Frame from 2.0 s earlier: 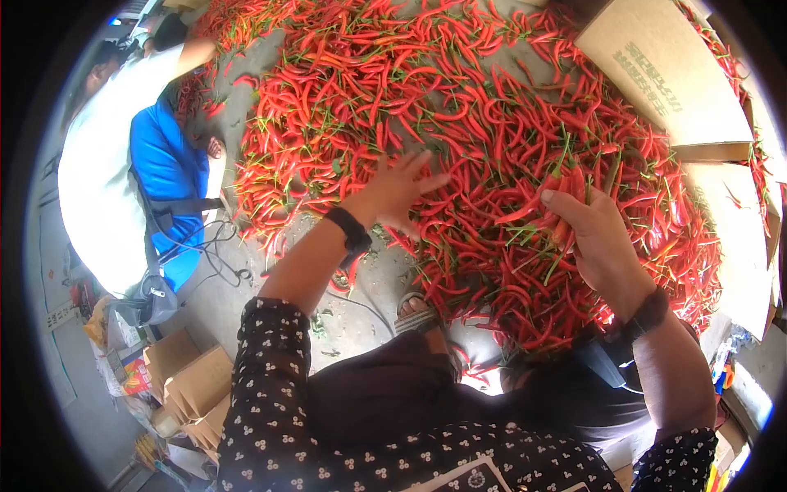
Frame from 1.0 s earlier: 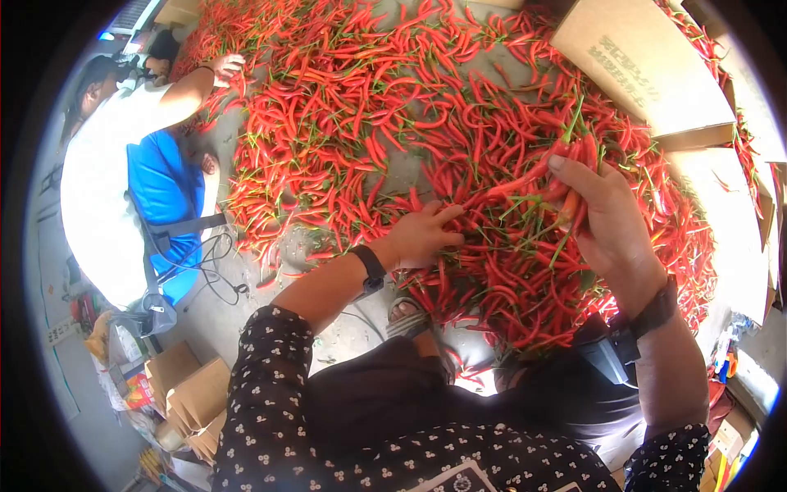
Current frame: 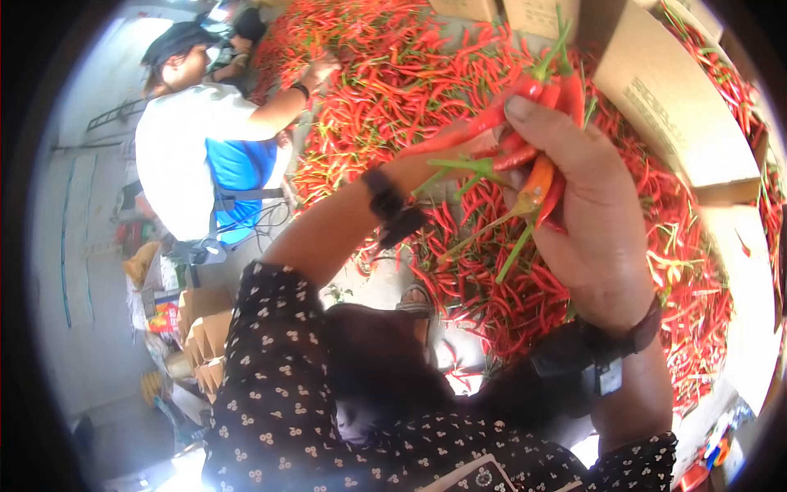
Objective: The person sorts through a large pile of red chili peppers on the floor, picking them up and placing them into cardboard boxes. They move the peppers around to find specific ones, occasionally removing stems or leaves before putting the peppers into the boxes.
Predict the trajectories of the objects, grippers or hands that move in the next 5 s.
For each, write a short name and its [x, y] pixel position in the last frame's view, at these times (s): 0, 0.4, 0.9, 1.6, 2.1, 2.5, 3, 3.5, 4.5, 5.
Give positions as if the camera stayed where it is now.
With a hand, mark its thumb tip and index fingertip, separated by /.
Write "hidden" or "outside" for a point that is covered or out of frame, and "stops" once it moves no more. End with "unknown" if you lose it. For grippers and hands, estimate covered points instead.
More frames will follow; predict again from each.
bunch of red chili peppers: [535, 141] [496, 140] [530, 213] [443, 195] [474, 187] [469, 198] [464, 196] [462, 203] [468, 199] [463, 187]
small handful of red chili peppers: [388, 154] [335, 134] hidden hidden hidden hidden hidden hidden hidden hidden
orange chili pepper: hidden hidden hidden [373, 132] [373, 132] [373, 132] [404, 152] hidden hidden hidden
left hand: [482, 156]/[494, 154] [346, 144]/[332, 127] [371, 82]/[360, 67] [363, 135]/[366, 114] [352, 132]/[350, 115] [364, 154]/[364, 148] [396, 155]/[408, 152] [420, 193]/[429, 188] [398, 119]/[392, 80] [417, 144]/[424, 102]
right hand: [525, 104]/[514, 117] [484, 128]/[479, 130] [520, 210]/[524, 210] [436, 187]/[444, 187] [465, 183]/[469, 184] [457, 194]/[463, 195] [453, 194]/[455, 195] [447, 202]/[458, 198] [453, 196]/[462, 194] [449, 184]/[456, 183]

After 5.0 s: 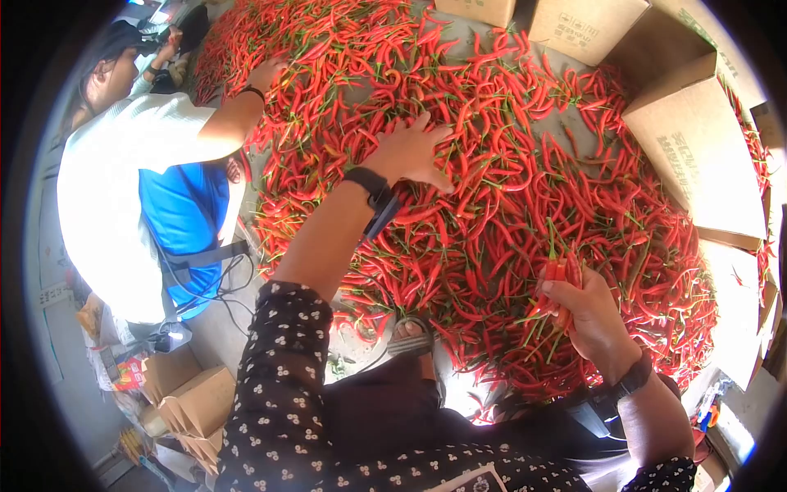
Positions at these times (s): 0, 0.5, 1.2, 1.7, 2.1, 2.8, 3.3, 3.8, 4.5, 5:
bunch of red chili peppers: [558, 285] [585, 273] [590, 278] [586, 279] [576, 292] [611, 272] [578, 288] [588, 274] [562, 267] [522, 217]
left hand: [439, 187]/[445, 129] [493, 303]/[512, 282] [383, 196]/[373, 193] [418, 199]/[412, 194] [454, 216]/[448, 212] [516, 292]/[507, 283] [551, 300]/[547, 289] [386, 280]/[385, 218] [473, 341]/[488, 306] [509, 361]/[522, 328]
right hand: [545, 283]/[543, 275] [572, 268]/[569, 261] [581, 273]/[576, 265] [573, 273]/[571, 266] [562, 287]/[560, 279] [601, 254]/[599, 250] [566, 281]/[563, 273] [571, 269]/[572, 264] [549, 263]/[552, 260] [501, 208]/[504, 206]

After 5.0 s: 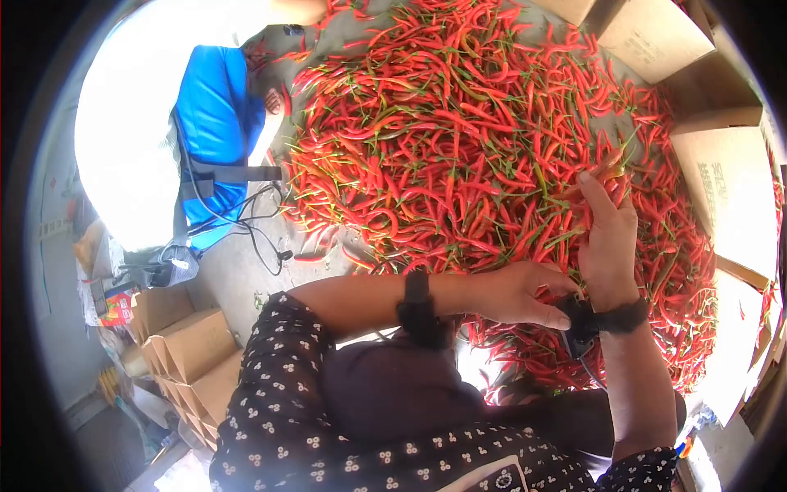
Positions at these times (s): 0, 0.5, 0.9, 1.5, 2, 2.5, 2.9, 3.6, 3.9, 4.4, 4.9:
bunch of red chili peppers: [600, 191] [616, 267] [617, 261] [622, 260] [637, 258] [659, 272] [672, 285] [659, 313] [647, 302] [633, 277] [618, 276]
left hand: [561, 330]/[572, 302] [417, 220]/[415, 214] [447, 179]/[446, 182] [502, 334]/[534, 306] [508, 173]/[529, 163] [539, 162]/[533, 162] [521, 201]/[521, 200] [319, 203]/[317, 207] [293, 229]/[276, 220] [412, 169]/[380, 117] [406, 166]/[394, 130]
right hand: [584, 178]/[584, 177] [612, 257]/[609, 255] [609, 249]/[606, 245] [616, 250]/[612, 246] [629, 244]/[625, 241] [654, 258]/[648, 255] [673, 272]/[666, 267] [668, 297]/[661, 290] [658, 288]/[653, 281] [636, 264]/[635, 261] [621, 257]/[618, 254]

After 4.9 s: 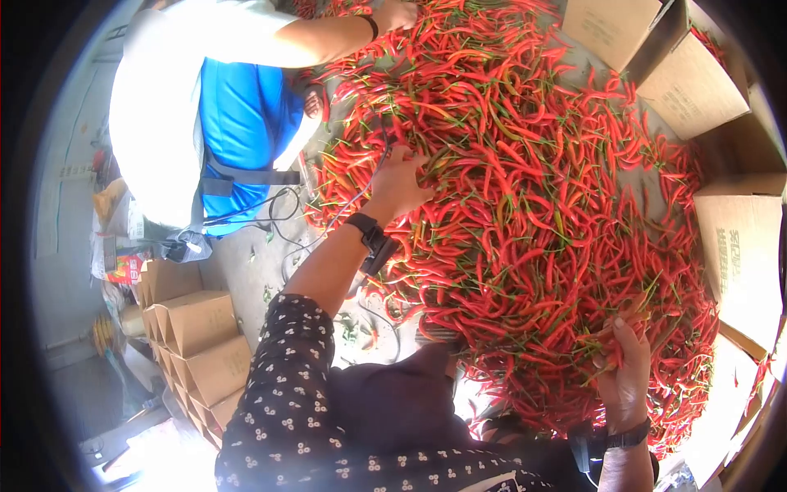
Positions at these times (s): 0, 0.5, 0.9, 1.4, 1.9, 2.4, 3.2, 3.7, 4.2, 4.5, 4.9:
bunch of red chili peppers: [615, 338] [627, 342] [628, 345] [624, 347] [620, 348] [610, 344] [599, 340] [597, 341] [597, 327] [597, 324] [602, 334]
yellow-green chili pepper: hidden hidden hidden [446, 153] [561, 233] [620, 317] hidden hidden hidden hidden hidden
left hand: [431, 195]/[425, 157] [548, 308]/[568, 295] [446, 128]/[449, 114] [451, 161]/[444, 158] [559, 237]/[559, 240] [569, 209]/[570, 203] [527, 209]/[522, 199] [531, 251]/[526, 249] [352, 169]/[337, 151] [364, 190]/[339, 165] [367, 185]/[363, 161]
right hand: [620, 320]/[619, 316] [632, 327]/[631, 322] [631, 330]/[629, 326] [623, 333]/[620, 330] [616, 338]/[614, 334] [601, 337]/[602, 325] [595, 328]/[590, 317] [599, 331]/[592, 324] [600, 317]/[594, 308] [599, 313]/[593, 305] [603, 321]/[598, 313]

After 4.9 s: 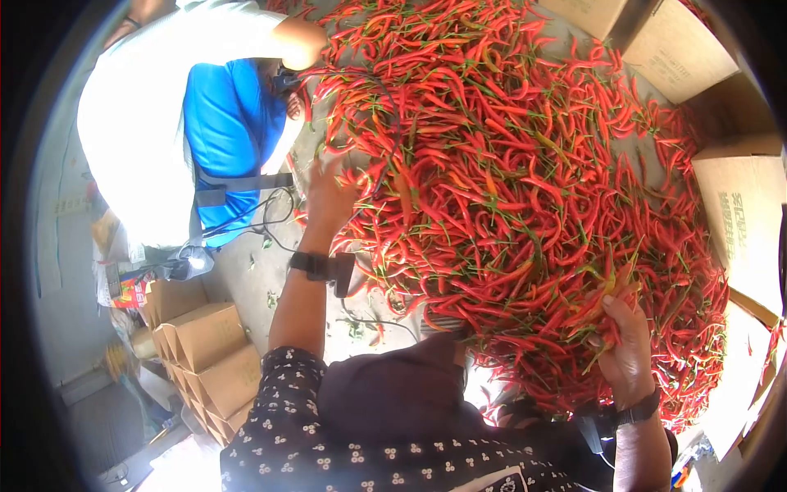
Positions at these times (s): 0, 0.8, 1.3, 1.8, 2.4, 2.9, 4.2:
bunch of red chili peppers: [610, 310] [591, 320] [604, 306] [585, 324] [597, 320] [578, 322] [596, 315]
left hand: [355, 179]/[348, 156] [559, 312]/[558, 304] [455, 231]/[458, 222] [552, 319]/[561, 302] [414, 230]/[406, 233] [559, 311]/[555, 302] [327, 211]/[309, 202]
right hand: [610, 297]/[604, 289] [582, 312]/[579, 300] [600, 298]/[595, 292] [579, 315]/[569, 298] [593, 312]/[583, 304] [567, 323]/[565, 307] [589, 305]/[583, 290]

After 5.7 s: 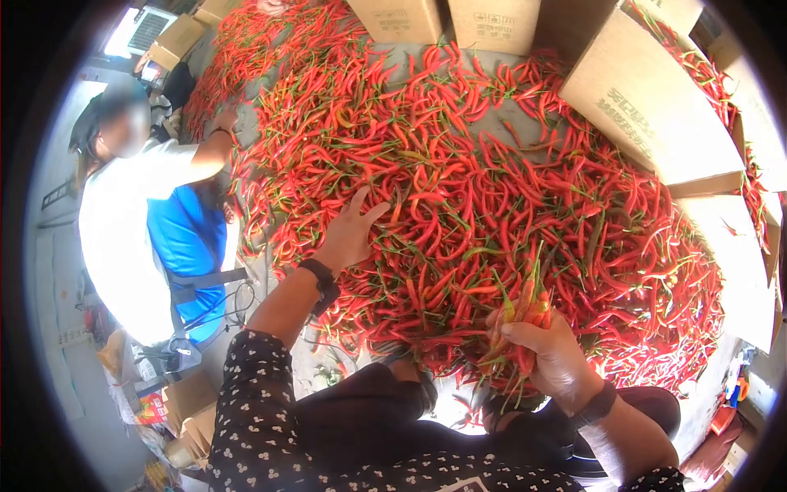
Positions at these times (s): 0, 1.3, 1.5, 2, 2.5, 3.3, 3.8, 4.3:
bunch of red chili peppers: [521, 326] [499, 319] [496, 312] [476, 289] [481, 281] [476, 286] [479, 280] [488, 297]
orange-green chili pepper: hidden hidden hidden hidden hidden [460, 256] [460, 257] [469, 272]
left hand: [365, 247]/[391, 201] [468, 140]/[477, 121] [363, 130]/[370, 119] [357, 148]/[358, 151] [404, 181]/[406, 187] [439, 240]/[442, 215] [355, 213]/[375, 166] [374, 205]/[379, 179]
right hand: [504, 328]/[498, 315] [484, 325]/[480, 306] [479, 312]/[476, 302] [464, 288]/[460, 281] [468, 276]/[462, 266] [464, 284]/[460, 273] [469, 279]/[464, 271] [479, 298]/[471, 286]

